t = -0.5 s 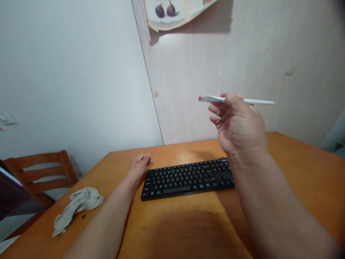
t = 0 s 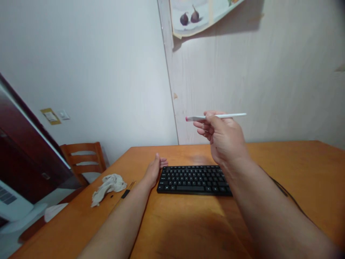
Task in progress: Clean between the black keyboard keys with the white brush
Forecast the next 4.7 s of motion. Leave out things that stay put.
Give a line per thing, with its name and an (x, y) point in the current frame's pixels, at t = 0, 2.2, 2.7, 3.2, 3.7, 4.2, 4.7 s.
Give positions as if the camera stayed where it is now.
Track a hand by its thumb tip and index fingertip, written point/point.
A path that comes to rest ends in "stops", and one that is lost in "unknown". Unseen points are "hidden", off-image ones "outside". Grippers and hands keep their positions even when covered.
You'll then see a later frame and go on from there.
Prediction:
white brush with pink bristles: (215, 117) (168, 157) stops
left hand: (158, 154)/(166, 161) (150, 154)/(165, 159) (150, 154)/(165, 158) unknown
right hand: (206, 111)/(207, 114) (166, 159)/(167, 161) (167, 159)/(168, 161) (167, 159)/(167, 161) (170, 159)/(169, 161) stops

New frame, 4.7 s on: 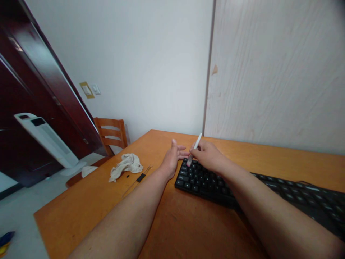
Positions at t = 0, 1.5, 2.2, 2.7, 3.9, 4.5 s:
white brush with pink bristles: (195, 149) (199, 149) (199, 149) (202, 150) stops
right hand: (194, 150)/(192, 152) (197, 150)/(197, 152) (196, 151)/(196, 153) (201, 151)/(201, 154) stops

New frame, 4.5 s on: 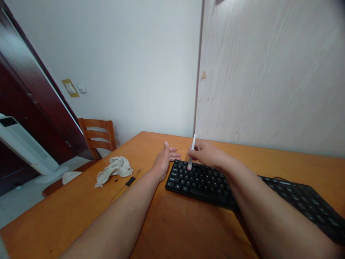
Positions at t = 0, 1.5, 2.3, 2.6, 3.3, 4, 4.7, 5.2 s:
white brush with pink bristles: (192, 152) (196, 151) (200, 152) (199, 153) (203, 152) (204, 151) (210, 140) (226, 167)
right hand: (191, 153)/(191, 155) (195, 154)/(194, 155) (197, 155)/(197, 157) (198, 155)/(197, 156) (201, 154)/(202, 156) (203, 154)/(203, 156) (204, 144)/(205, 145) (223, 168)/(222, 171)

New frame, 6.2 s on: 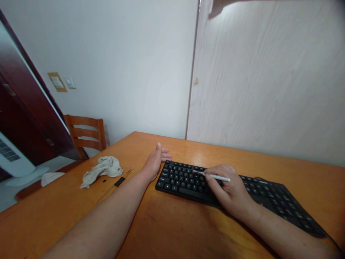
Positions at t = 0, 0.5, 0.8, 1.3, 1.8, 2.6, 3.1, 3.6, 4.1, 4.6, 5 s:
white brush with pink bristles: (211, 176) (209, 176) (213, 176) (218, 171) (216, 173) (219, 171) (222, 167) (223, 168) (228, 166) stops
right hand: (208, 178)/(205, 179) (208, 178)/(205, 178) (210, 175)/(208, 177) (214, 171)/(213, 175) (214, 170)/(213, 176) (216, 170)/(215, 175) (219, 167)/(219, 172) (221, 166)/(220, 173) (226, 165)/(226, 172) stops

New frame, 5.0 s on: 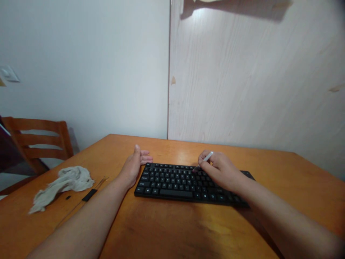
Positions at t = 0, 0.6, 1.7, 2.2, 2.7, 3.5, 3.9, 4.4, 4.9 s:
white brush with pink bristles: (203, 162) (208, 160) (211, 161) (215, 158) (215, 160) (213, 159) (218, 158) (219, 163) (222, 170)
right hand: (203, 162)/(203, 168) (206, 160)/(208, 167) (209, 160)/(213, 168) (214, 157)/(217, 163) (213, 159)/(217, 166) (212, 159)/(215, 166) (216, 156)/(219, 163) (218, 162)/(221, 167) (222, 172)/(226, 177)

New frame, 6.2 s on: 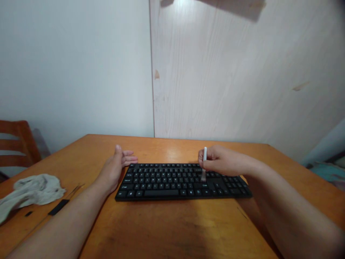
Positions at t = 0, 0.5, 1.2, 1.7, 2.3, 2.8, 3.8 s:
white brush with pink bristles: (204, 164) (203, 163) (205, 163) (201, 156) (199, 159) (203, 166) (198, 159)
right hand: (203, 165)/(206, 169) (203, 165)/(206, 169) (204, 165)/(208, 169) (200, 156)/(200, 160) (199, 161)/(200, 165) (201, 167)/(201, 171) (194, 160)/(197, 165)

